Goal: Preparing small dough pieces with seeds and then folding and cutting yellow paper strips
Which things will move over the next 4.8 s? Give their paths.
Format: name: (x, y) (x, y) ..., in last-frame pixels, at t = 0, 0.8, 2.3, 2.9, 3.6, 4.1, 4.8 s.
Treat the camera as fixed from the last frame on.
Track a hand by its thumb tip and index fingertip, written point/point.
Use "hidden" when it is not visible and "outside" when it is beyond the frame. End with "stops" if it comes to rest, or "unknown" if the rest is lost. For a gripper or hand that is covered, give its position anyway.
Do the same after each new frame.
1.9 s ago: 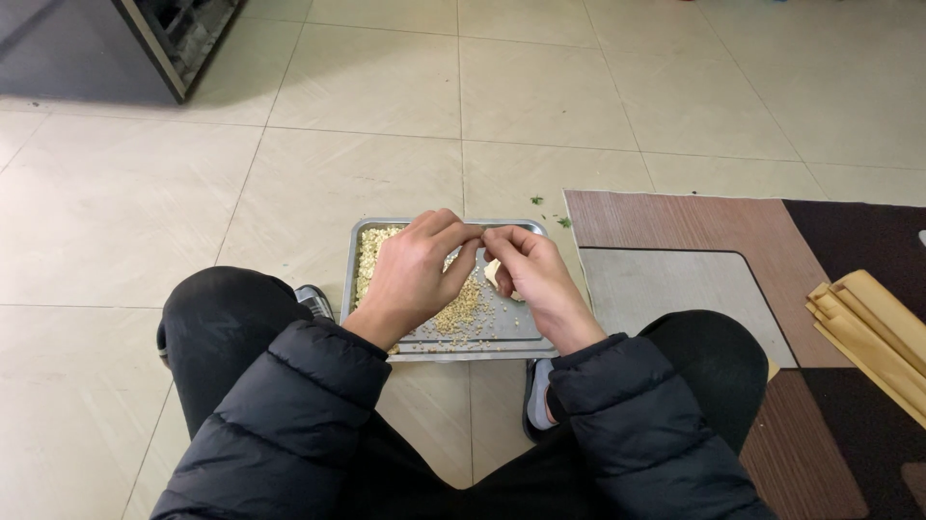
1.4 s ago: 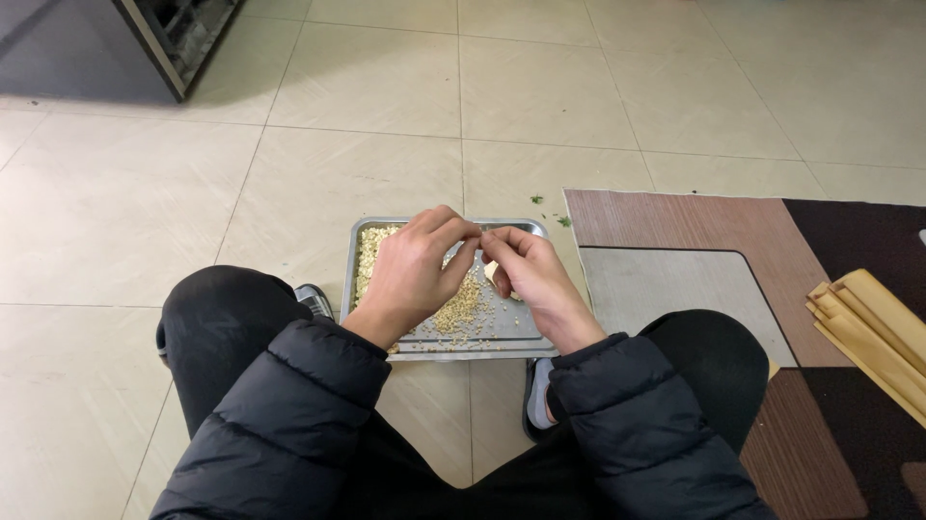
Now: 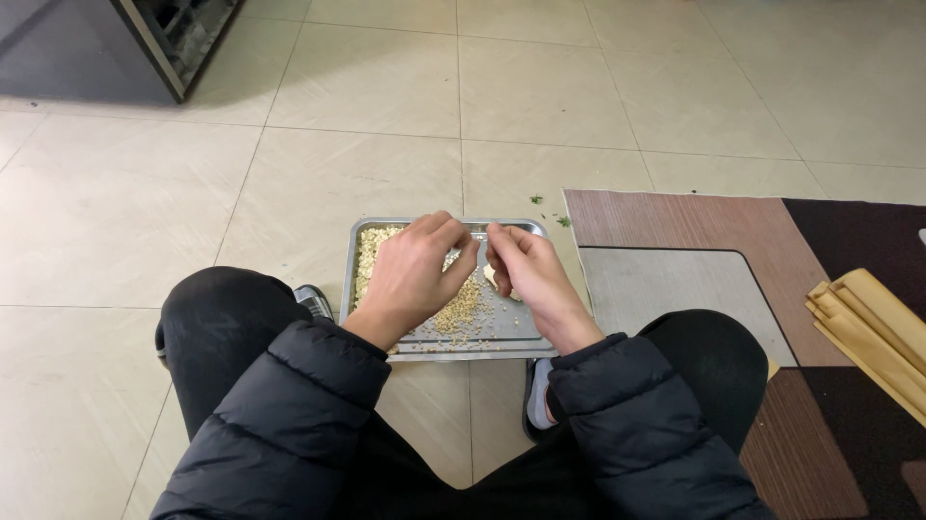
left hand: (470, 242)/(460, 252) (467, 247)/(473, 229) (466, 237)/(463, 242) (468, 240)/(457, 255) (476, 247)/(474, 243) (472, 238)/(457, 253) (473, 251)/(475, 243)
right hand: (493, 230)/(490, 258) (493, 233)/(490, 252) (485, 237)/(486, 256) (494, 230)/(492, 255) (484, 246)/(480, 253) (487, 238)/(483, 255) (484, 248)/(480, 255)

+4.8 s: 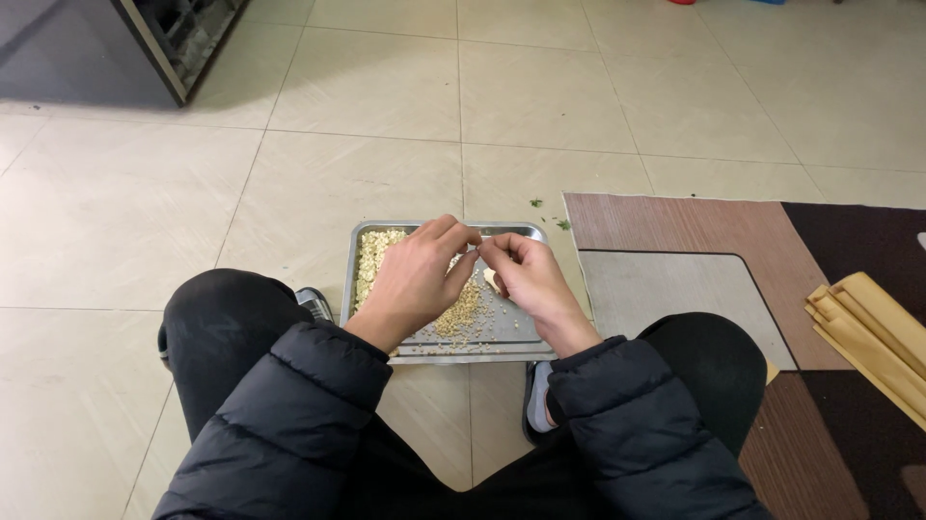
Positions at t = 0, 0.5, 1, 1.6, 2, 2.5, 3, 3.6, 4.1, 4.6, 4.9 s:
left hand: (473, 253)/(475, 246) (473, 255)/(466, 255) (470, 244)/(460, 249) (472, 250)/(474, 241) (473, 250)/(475, 246) (472, 249)/(480, 240) (458, 240)/(469, 226) (463, 248)/(481, 224) (474, 255)/(480, 250) (467, 254)/(460, 254) (468, 255)/(457, 258)
right hand: (483, 251)/(480, 258) (482, 256)/(473, 264) (493, 235)/(497, 259) (495, 238)/(490, 250) (480, 247)/(476, 256) (484, 249)/(478, 252) (491, 245)/(484, 263) (501, 235)/(495, 257) (485, 251)/(479, 255) (493, 253)/(482, 262) (483, 252)/(482, 261)

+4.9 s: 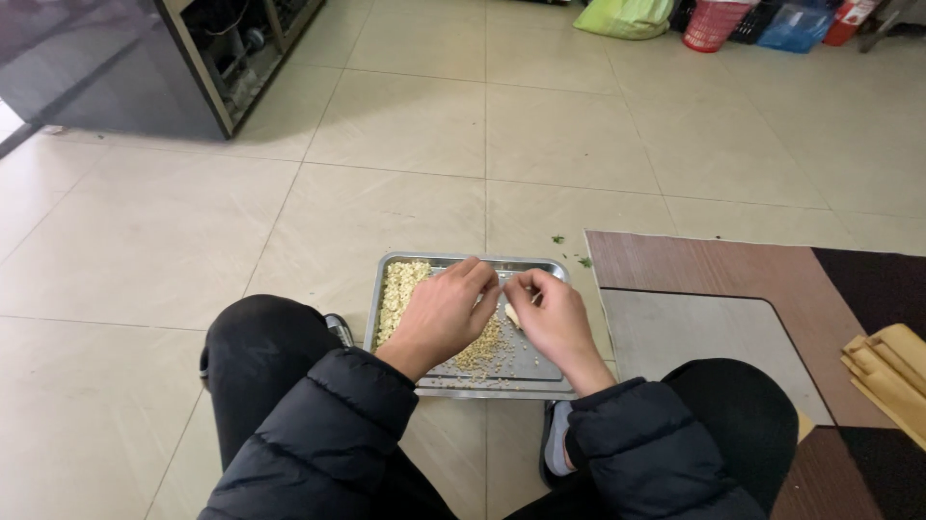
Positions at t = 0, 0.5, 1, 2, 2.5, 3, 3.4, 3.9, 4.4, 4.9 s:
left hand: (495, 290)/(484, 292) (497, 281)/(484, 286) (494, 288)/(488, 290) (501, 291)/(501, 288) (506, 288)/(503, 290) (501, 277)/(494, 284) (500, 281)/(492, 287) (496, 288)/(494, 281) (498, 288)/(498, 287) (495, 275)/(482, 284)
right hand: (509, 287)/(507, 296) (514, 286)/(517, 292) (520, 292)/(519, 286) (518, 286)/(503, 256) (517, 285)/(509, 289) (522, 274)/(517, 285) (524, 268)/(517, 299) (522, 274)/(516, 291) (511, 285)/(506, 291) (521, 272)/(519, 300)

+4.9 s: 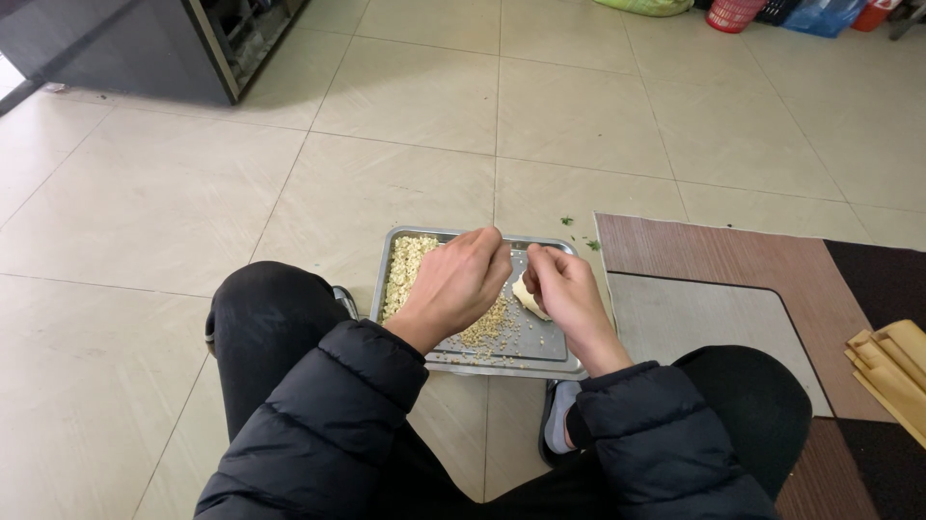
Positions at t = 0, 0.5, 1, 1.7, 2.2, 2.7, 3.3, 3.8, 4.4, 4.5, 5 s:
right hand: (532, 251)/(529, 279) (532, 250)/(521, 273) (534, 250)/(525, 274) (520, 266)/(514, 270) (530, 251)/(527, 287) (536, 244)/(529, 279) (521, 262)/(515, 269) (521, 262)/(514, 271) (535, 248)/(527, 279) (532, 250)/(530, 258) (530, 260)/(525, 248)

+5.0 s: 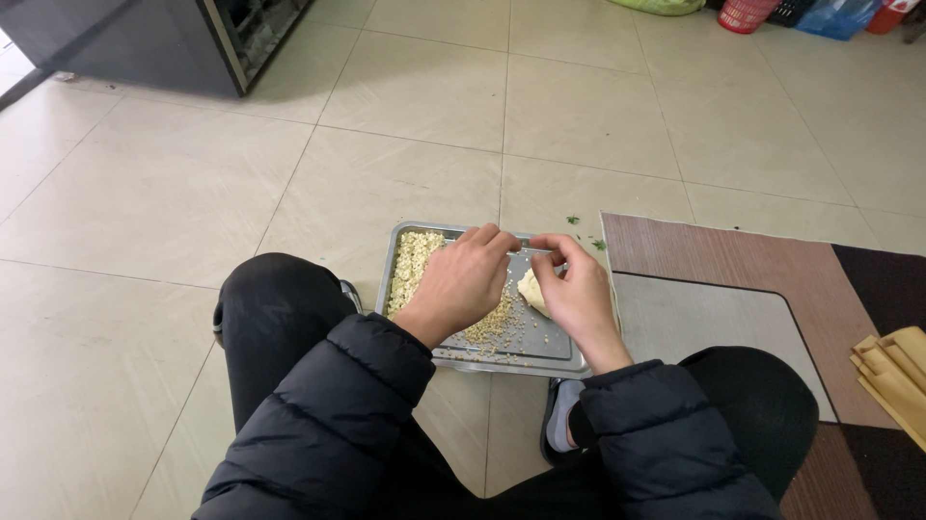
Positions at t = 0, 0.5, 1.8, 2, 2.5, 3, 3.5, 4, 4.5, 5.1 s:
small pale dough piece: hidden hidden hidden hidden hidden (539, 291) (533, 284) (509, 295) (532, 308) (503, 345)
left hand: (505, 257)/(507, 257) (509, 261)/(509, 264) (514, 265)/(498, 281) (513, 265)/(501, 271) (503, 270)/(502, 261) (532, 295)/(523, 278) (527, 288)/(519, 285) (505, 306)/(499, 304) (464, 293)/(460, 300) (494, 356)/(493, 352)
right hand: (535, 259)/(531, 246) (531, 253)/(527, 274) (554, 235)/(543, 237) (552, 236)/(540, 238) (555, 233)/(541, 237) (569, 220)/(527, 232) (557, 228)/(517, 234) (510, 298)/(505, 299) (544, 317)/(534, 306) (511, 338)/(504, 350)

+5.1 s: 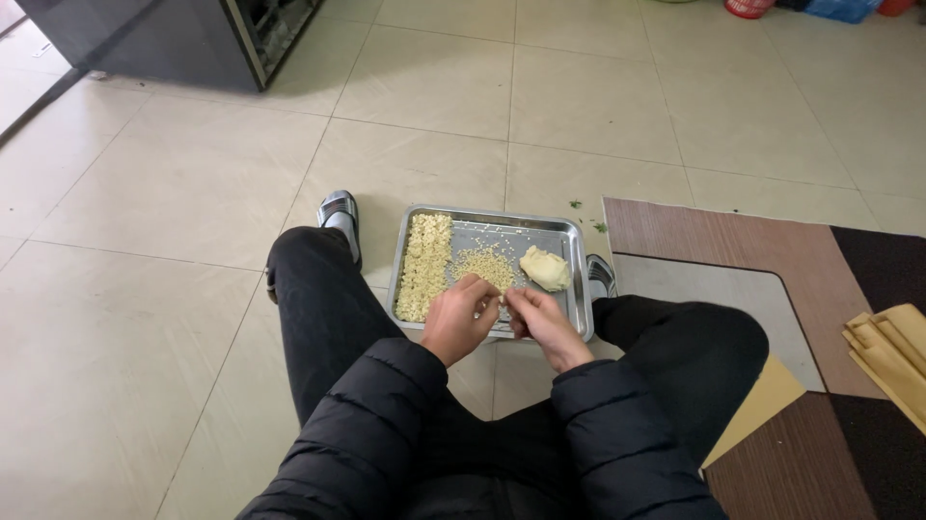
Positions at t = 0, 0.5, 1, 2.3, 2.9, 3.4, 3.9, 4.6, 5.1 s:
small pale dough piece: (502, 298) (510, 275) hidden (541, 231) (565, 235) hidden hidden hidden (522, 205)
left hand: (494, 305)/(493, 302) (504, 285)/(505, 279) (478, 248)/(479, 248) (534, 239)/(536, 235) (489, 241)/(484, 243) (487, 256)/(486, 233) (487, 259)/(490, 253) (505, 263)/(506, 251) (515, 206)/(517, 203)
right hand: (510, 292)/(504, 303) (511, 273)/(509, 287) (538, 260)/(537, 272) (546, 229)/(543, 236) (562, 235)/(562, 248) (556, 228)/(562, 264) (548, 246)/(541, 262) (505, 252)/(508, 275) (529, 192)/(514, 214)

